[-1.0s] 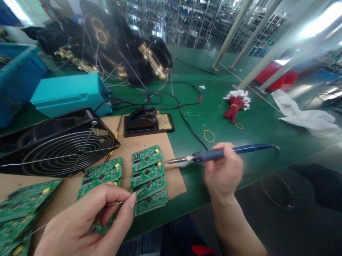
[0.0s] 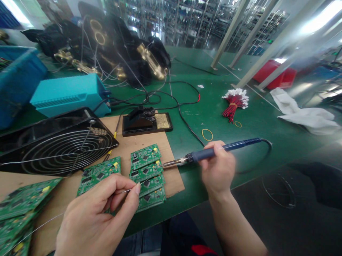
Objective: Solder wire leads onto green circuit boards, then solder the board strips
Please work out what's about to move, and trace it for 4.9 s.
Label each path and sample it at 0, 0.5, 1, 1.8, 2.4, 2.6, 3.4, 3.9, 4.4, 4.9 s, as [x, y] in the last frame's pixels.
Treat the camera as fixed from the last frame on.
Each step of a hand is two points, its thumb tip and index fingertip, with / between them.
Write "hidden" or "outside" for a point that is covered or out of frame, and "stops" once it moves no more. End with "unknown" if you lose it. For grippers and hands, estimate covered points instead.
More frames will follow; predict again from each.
blue soldering iron: [208, 153] [208, 153] [209, 154] [216, 164] [210, 164] [210, 165] [210, 164] [210, 165] [215, 167] [217, 183]
thin silver solder wire: [124, 191] [126, 192] [126, 192] [136, 212] [150, 200] [150, 200] [152, 198] [153, 200] [153, 207] [156, 218]
left hand: [135, 187]/[130, 193] [135, 186]/[130, 194] [136, 187]/[132, 194] [142, 206]/[142, 216] [145, 200]/[147, 213] [146, 201]/[146, 212] [147, 199]/[149, 211] [149, 199]/[150, 211] [149, 211]/[151, 218] [155, 223]/[147, 247]
right hand: [216, 141]/[206, 151] [217, 141]/[208, 150] [217, 141]/[208, 149] [226, 152]/[216, 161] [219, 152]/[209, 160] [220, 152]/[208, 160] [219, 152]/[208, 160] [220, 153]/[210, 161] [226, 156]/[215, 162] [228, 171]/[217, 178]

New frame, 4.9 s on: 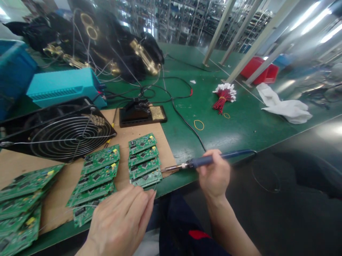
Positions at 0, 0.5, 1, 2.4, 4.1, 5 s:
blue soldering iron: [205, 161] [204, 160] [205, 161] [205, 161] [153, 90] [151, 94]
thin silver solder wire: [154, 189] [154, 187] [154, 188] [155, 186] outside outside
left hand: [153, 192]/[147, 211] [152, 190]/[147, 210] [153, 190]/[148, 211] [154, 189]/[150, 209] outside [17, 243]/outside
right hand: [214, 150]/[205, 157] [210, 149]/[201, 157] [214, 151]/[204, 158] [214, 150]/[204, 157] [146, 72]/[155, 86] [136, 133]/[141, 126]

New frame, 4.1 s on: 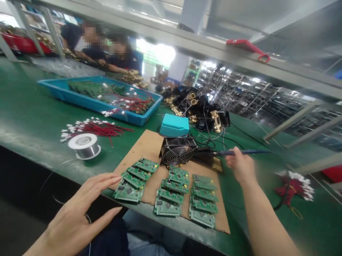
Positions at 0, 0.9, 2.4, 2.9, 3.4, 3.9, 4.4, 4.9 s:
stack of green circuit boards: [136, 179] [136, 179] [142, 171] [138, 169] [139, 172] [131, 170] [128, 170] [135, 171]
left hand: [117, 200]/[121, 179] [129, 197]/[138, 167] [124, 182]/[145, 161] [128, 180]/[135, 163] [135, 188]/[136, 170] [127, 186]/[133, 176] [137, 188]/[145, 178] [163, 217]/[179, 187]
right hand: [232, 142]/[231, 150] [218, 178]/[218, 173] [140, 198]/[145, 170] unknown

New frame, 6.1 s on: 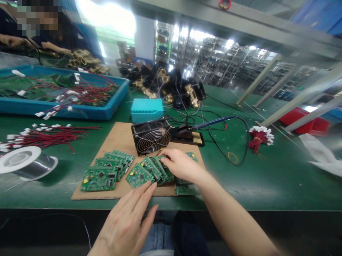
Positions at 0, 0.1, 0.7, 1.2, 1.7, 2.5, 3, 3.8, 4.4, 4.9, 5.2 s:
stack of green circuit boards: [107, 171] [107, 171] [107, 171] [107, 171] [107, 171] [107, 171] [107, 171] [111, 171] [115, 171] [111, 174] [110, 174]
stack of green circuit boards: [150, 173] [149, 171] [151, 175] [150, 176] [150, 176] [150, 176] [150, 176] [148, 178] [154, 177] [161, 167] [161, 167]
stack of green circuit boards: [186, 182] [186, 182] [186, 182] [186, 182] [193, 175] [189, 171] [187, 173] [188, 169] stops
left hand: [155, 203]/[156, 182] [151, 195]/[156, 180] [157, 198]/[163, 182] [173, 195]/[179, 174] [191, 197]/[193, 174] [198, 215]/[197, 189] [109, 222]/[121, 214] [114, 174]/[111, 151] [107, 168]/[103, 152] [117, 150]/[116, 152] [116, 150]/[112, 152]
right hand: [163, 157]/[156, 159] [162, 156]/[156, 154] [153, 165]/[150, 160] [210, 166]/[207, 167] [204, 181]/[207, 170] [185, 152]/[181, 150] [189, 162]/[185, 154] [151, 196]/[139, 175] [150, 185]/[142, 169] [115, 193]/[105, 170] [115, 186]/[105, 172]

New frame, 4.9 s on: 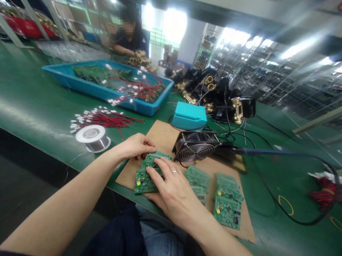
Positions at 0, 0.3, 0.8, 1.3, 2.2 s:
left hand: [157, 150]/[154, 150] [156, 149]/[152, 150] [153, 151]/[150, 152] [155, 153]/[150, 154] [144, 168]/[137, 175]
right hand: [149, 193]/[147, 167] [152, 187]/[148, 169] [151, 186]/[147, 168] [154, 187]/[147, 171] [152, 195]/[146, 174]

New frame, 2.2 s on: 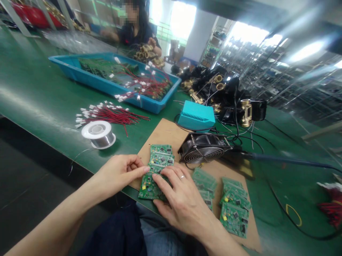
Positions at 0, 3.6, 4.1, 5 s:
blue soldering iron: [263, 158] [231, 234] [190, 246] [181, 236]
red and black wire lead: hidden [170, 218] outside [147, 232]
left hand: [150, 169]/[142, 175] [143, 222]/[136, 236] [171, 252]/outside [164, 249]/[158, 240]
right hand: [157, 197]/[152, 175] [205, 222]/[199, 222] [181, 241]/outside [174, 228]/[172, 248]

